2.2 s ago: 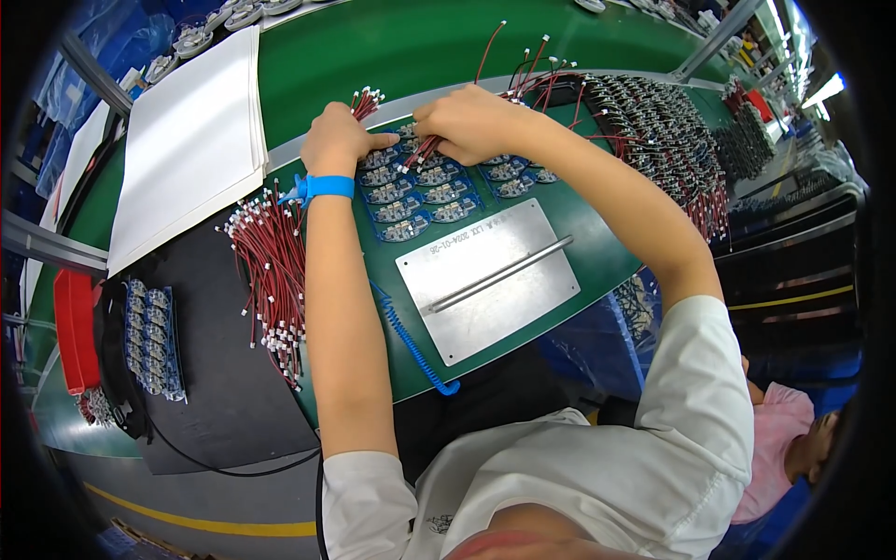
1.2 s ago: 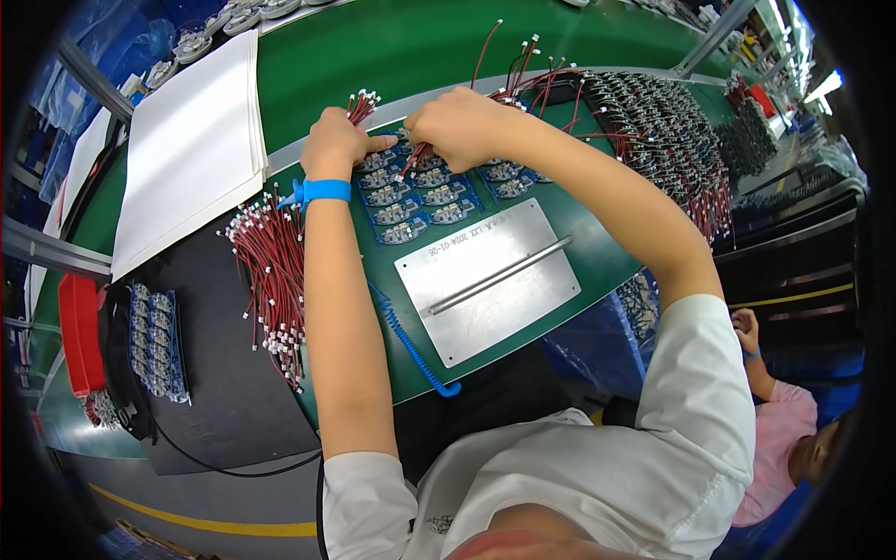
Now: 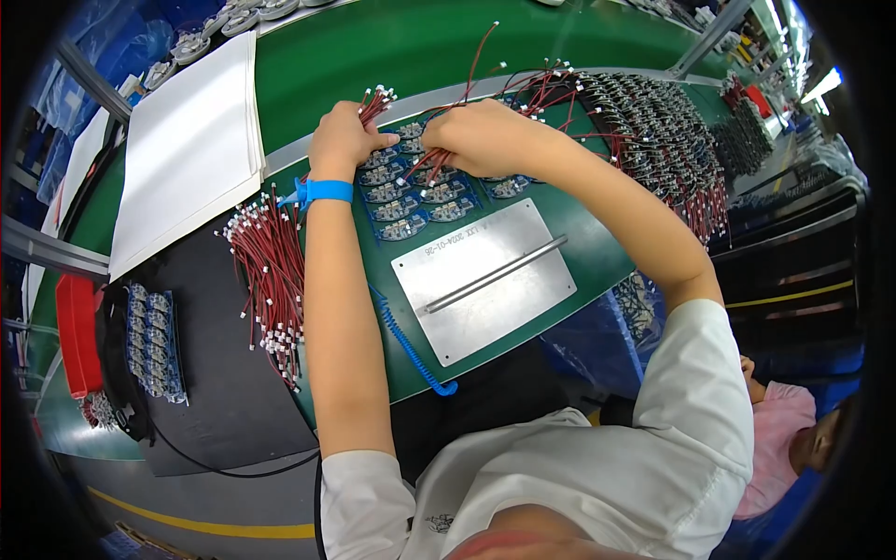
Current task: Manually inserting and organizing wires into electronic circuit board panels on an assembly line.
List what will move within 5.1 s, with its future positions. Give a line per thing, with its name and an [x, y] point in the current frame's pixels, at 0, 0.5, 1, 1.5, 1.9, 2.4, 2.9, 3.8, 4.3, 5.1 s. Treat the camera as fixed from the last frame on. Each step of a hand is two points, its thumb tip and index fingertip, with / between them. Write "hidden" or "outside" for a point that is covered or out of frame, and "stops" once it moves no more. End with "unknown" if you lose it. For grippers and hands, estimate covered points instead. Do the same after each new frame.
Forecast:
small bunch of red and black wires: [431, 161] [429, 169] [437, 177] [434, 159] [436, 139] [462, 172] [445, 165] [435, 191] [437, 199] [467, 159]
right hand: [449, 158]/[444, 149] [445, 163]/[442, 153] [455, 166]/[443, 162] [446, 155]/[439, 146] [446, 146]/[445, 126] [462, 166]/[459, 155] [459, 173]/[456, 160] [456, 176]/[450, 173] [462, 182]/[452, 179] [460, 142]/[454, 131]

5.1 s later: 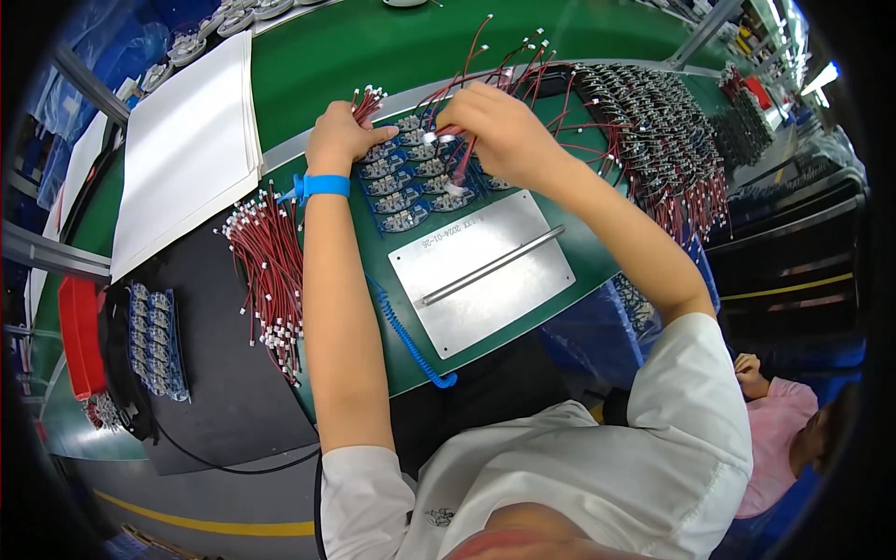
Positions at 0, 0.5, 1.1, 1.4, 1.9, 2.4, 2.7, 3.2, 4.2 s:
bundle of red and black wires: [364, 108] [363, 105] [363, 106] [364, 108] [338, 109] [345, 115] stops
small bunch of red and black wires: [461, 151] [454, 178] [443, 197] [443, 202] [405, 85] [392, 116] [375, 107] [372, 111] [374, 124]
left hand: [393, 133]/[359, 125] [393, 132]/[358, 129] [392, 133]/[360, 127] [392, 132]/[359, 128] [361, 126]/[341, 131] [365, 141]/[348, 139] stops
right hand: [454, 134]/[447, 124] [462, 182]/[465, 171] [470, 192]/[467, 185] [468, 197]/[458, 188] [399, 88]/[405, 83] [400, 122]/[397, 117] [385, 118]/[384, 111] [381, 125]/[383, 115] [382, 127]/[380, 122]

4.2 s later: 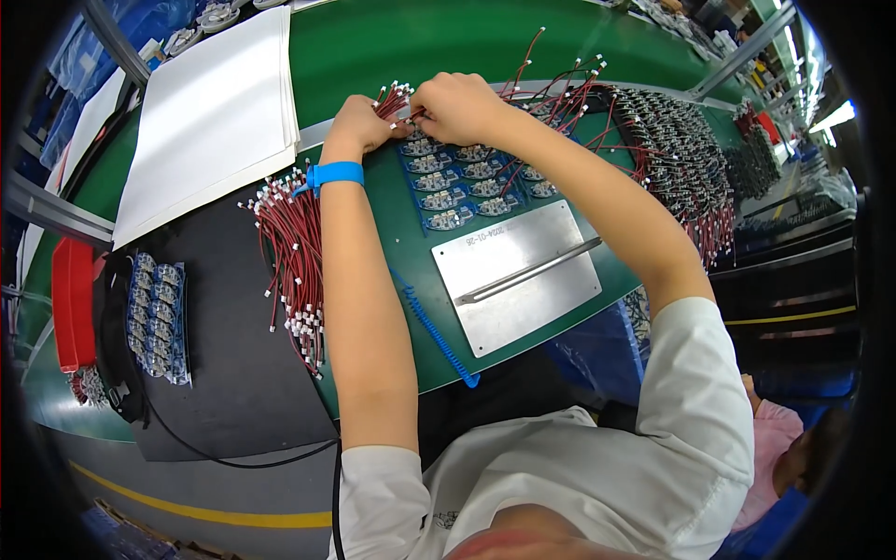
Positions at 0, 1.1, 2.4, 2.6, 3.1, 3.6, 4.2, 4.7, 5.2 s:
bundle of red and black wires: [388, 105] [383, 107] [384, 104] [384, 105] [383, 105] [383, 105] [382, 107] [380, 107] [381, 67]
left hand: [405, 135]/[383, 129] [400, 132]/[384, 129] [408, 133]/[389, 129] [406, 133]/[387, 129] [406, 134]/[386, 130] [408, 133]/[388, 130] [406, 131]/[385, 128] [404, 133]/[385, 132] [394, 65]/[391, 68]
right hand: [423, 121]/[421, 116] [425, 132]/[423, 125] [434, 149]/[439, 135] [435, 148]/[439, 137] [432, 151]/[437, 143] [441, 157]/[433, 149] [431, 153]/[439, 151] [429, 156]/[437, 153] [432, 91]/[439, 90]

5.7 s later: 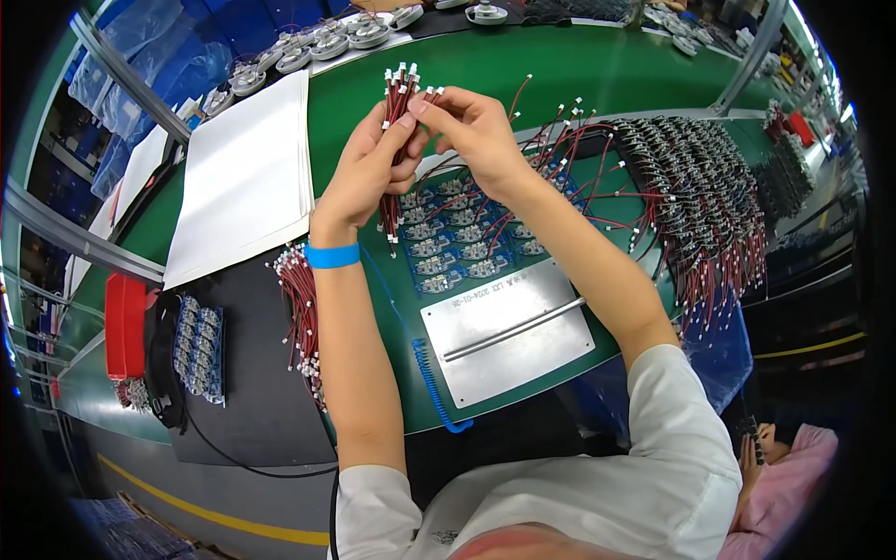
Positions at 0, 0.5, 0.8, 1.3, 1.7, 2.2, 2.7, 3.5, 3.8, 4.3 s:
bundle of red and black wires: [396, 123] [404, 127] [409, 127] [271, 146] [360, 147] [385, 175] [375, 160] [367, 161] [383, 168] [390, 170]
few red and black wires: hidden [444, 112] [445, 114] [452, 134] [427, 209] [426, 211] [444, 168] [427, 215] [424, 223] [431, 239]
left hand: [413, 113]/[424, 114] [418, 109]/[420, 115] [422, 106]/[423, 118] [257, 94]/[269, 98] [375, 142]/[360, 151] [410, 217]/[386, 201] [410, 175]/[404, 180] [396, 181]/[376, 181] [410, 210]/[385, 192] [418, 210]/[390, 194]
right hand: [413, 107]/[409, 113] [426, 99]/[423, 116] [433, 100]/[422, 120] [429, 117]/[420, 124] [438, 218]/[437, 213] [432, 227]/[432, 217] [444, 181]/[438, 184] [436, 228]/[435, 220] [435, 235]/[433, 226] [444, 236]/[442, 231]

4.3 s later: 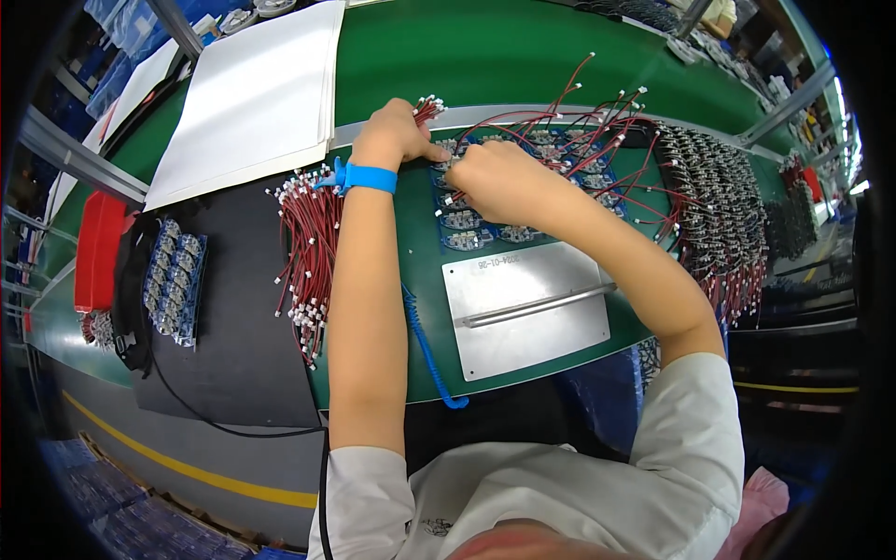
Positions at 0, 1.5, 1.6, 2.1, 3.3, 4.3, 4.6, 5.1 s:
bundle of red and black wires: [421, 113] [428, 113] [429, 113] [428, 114] [429, 114] [401, 83] [346, 79] [358, 188]
few red and black wires: [456, 193] [473, 195] [474, 199] hidden hidden hidden hidden hidden
left hand: [444, 161]/[416, 139] [448, 157]/[418, 126] [448, 157]/[417, 126] [448, 158]/[418, 129] [450, 156]/[418, 132] [418, 95]/[403, 109] [348, 87]/[343, 84] [363, 168]/[342, 133]
right hand: [472, 193]/[470, 187] [481, 205]/[484, 201] [482, 207]/[483, 202] [470, 209]/[472, 199] [489, 229]/[490, 221] [523, 206]/[520, 195] [636, 279]/[639, 272] [637, 282]/[626, 280]

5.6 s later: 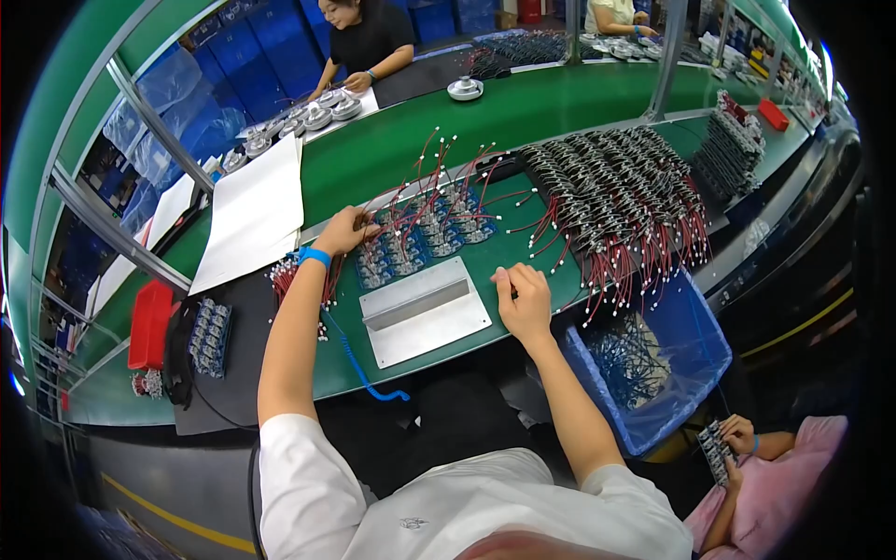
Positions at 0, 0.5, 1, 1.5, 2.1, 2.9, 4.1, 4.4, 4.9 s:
blue circuit board panel: [391, 246] [345, 215] [377, 258] [389, 287] [385, 267] [353, 233] [353, 238] [354, 216] [347, 208]
left hand: [371, 230]/[364, 218] [315, 208]/[315, 199] [344, 269]/[338, 258] [370, 336]/[358, 308] [386, 323]/[380, 293] [347, 268]/[359, 248] [340, 287]/[343, 245] [301, 271]/[351, 223] [319, 250]/[334, 222]
right hand: [498, 273]/[502, 285] [498, 278]/[502, 291] [434, 265]/[438, 250] [439, 281]/[442, 273] [433, 269]/[436, 265] [374, 340]/[373, 330] [619, 345]/[634, 336] [466, 273]/[489, 239] [396, 173]/[395, 174]

